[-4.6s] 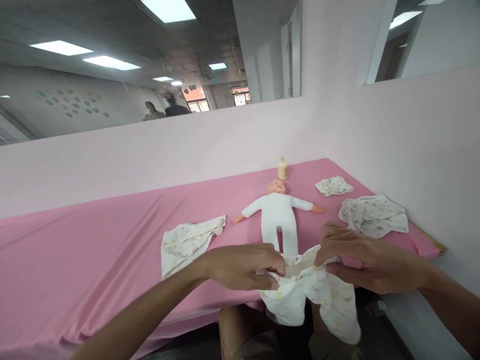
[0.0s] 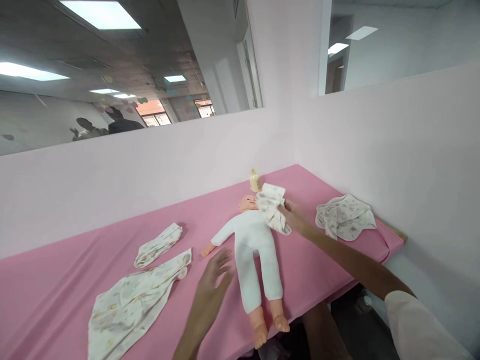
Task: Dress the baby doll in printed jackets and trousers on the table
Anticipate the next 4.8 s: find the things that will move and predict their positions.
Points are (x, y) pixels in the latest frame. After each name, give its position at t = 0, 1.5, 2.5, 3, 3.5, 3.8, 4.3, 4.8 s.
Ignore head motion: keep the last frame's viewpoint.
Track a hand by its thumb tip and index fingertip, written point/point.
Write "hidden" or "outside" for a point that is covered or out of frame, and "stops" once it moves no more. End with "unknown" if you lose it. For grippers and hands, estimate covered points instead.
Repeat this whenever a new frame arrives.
folded white patterned baby trousers: hidden (310, 199) (307, 212) stops
white baby jacket with green print: (346, 216) (343, 213) (297, 324) (245, 295) (230, 310) (227, 288) (247, 290) (270, 322)
left hand: (234, 267)/(227, 251) (298, 199)/(293, 194) (268, 290)/(264, 303) (135, 302)/(128, 311) (145, 283)/(157, 271) (146, 269)/(173, 244) (105, 292)/(118, 279) (267, 299)/(263, 277)

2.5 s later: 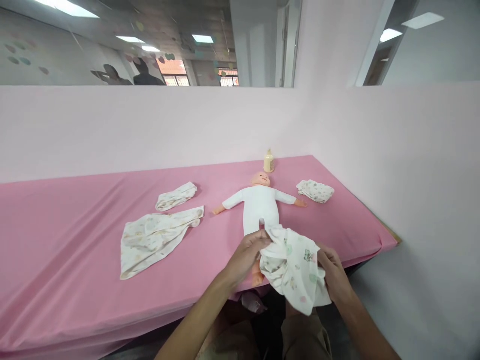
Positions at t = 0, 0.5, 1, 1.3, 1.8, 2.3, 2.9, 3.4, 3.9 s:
white baby jacket with green print: (295, 267) (260, 236) (245, 244) (251, 224) (258, 237) (277, 257) (273, 261) (299, 326) (286, 292)
left hand: (273, 242)/(268, 251) (171, 223)/(168, 227) (178, 213)/(188, 206) (191, 196)/(211, 184) (158, 205)/(164, 201) (271, 249)/(269, 234) (263, 254)/(268, 248) (272, 284)/(283, 271) (209, 273)/(229, 266)
right hand: (307, 252)/(308, 265) (352, 217)/(348, 218) (311, 236)/(311, 225) (270, 266)/(268, 244) (285, 219)/(285, 227) (270, 251)/(265, 228) (294, 250)/(279, 243) (294, 278)/(290, 290) (306, 267)/(321, 281)

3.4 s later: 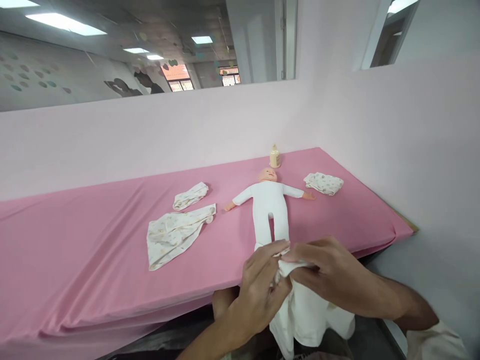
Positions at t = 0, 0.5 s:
white baby jacket with green print: (306, 305) (294, 277)
left hand: (281, 271)/(290, 258) (224, 262)/(240, 256)
right hand: (301, 264)/(297, 275) (314, 254)/(328, 267)

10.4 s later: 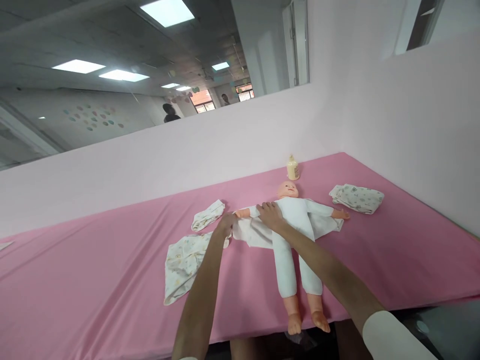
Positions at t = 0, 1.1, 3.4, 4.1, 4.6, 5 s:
white baby jacket with green print: (259, 231) (262, 225) (316, 220) (321, 219) (319, 221) (316, 218)
baby doll with white body: (293, 226) (292, 226) (284, 227) stops
left hand: (244, 215)/(240, 214) (265, 252)/(265, 238) (326, 197)/(322, 191) (326, 202)/(321, 199) (320, 213)/(322, 204) (306, 209)/(307, 209)
right hand: (261, 215)/(258, 208) (272, 204)/(268, 205) (317, 192)/(321, 192) (328, 194)/(325, 190) (324, 197)/(317, 191) (313, 207)/(306, 196)

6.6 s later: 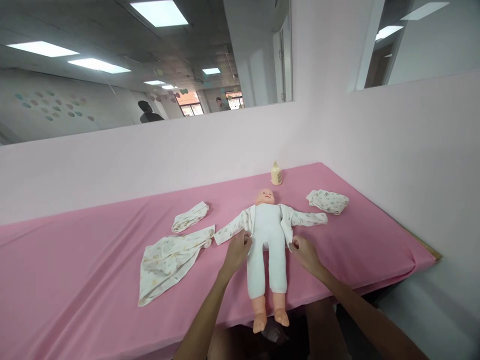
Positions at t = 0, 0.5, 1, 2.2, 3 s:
white baby jacket with green print: (286, 223) (283, 229) (284, 229) (274, 228) (265, 234)
left hand: (248, 239)/(250, 241) (255, 223)/(251, 222) (255, 209)/(256, 211) (261, 203)/(261, 208) (262, 209)/(264, 209)
right hand: (291, 245)/(296, 249) (285, 222)/(288, 227) (280, 205)/(281, 211) (267, 201)/(267, 206) (264, 209)/(260, 211)

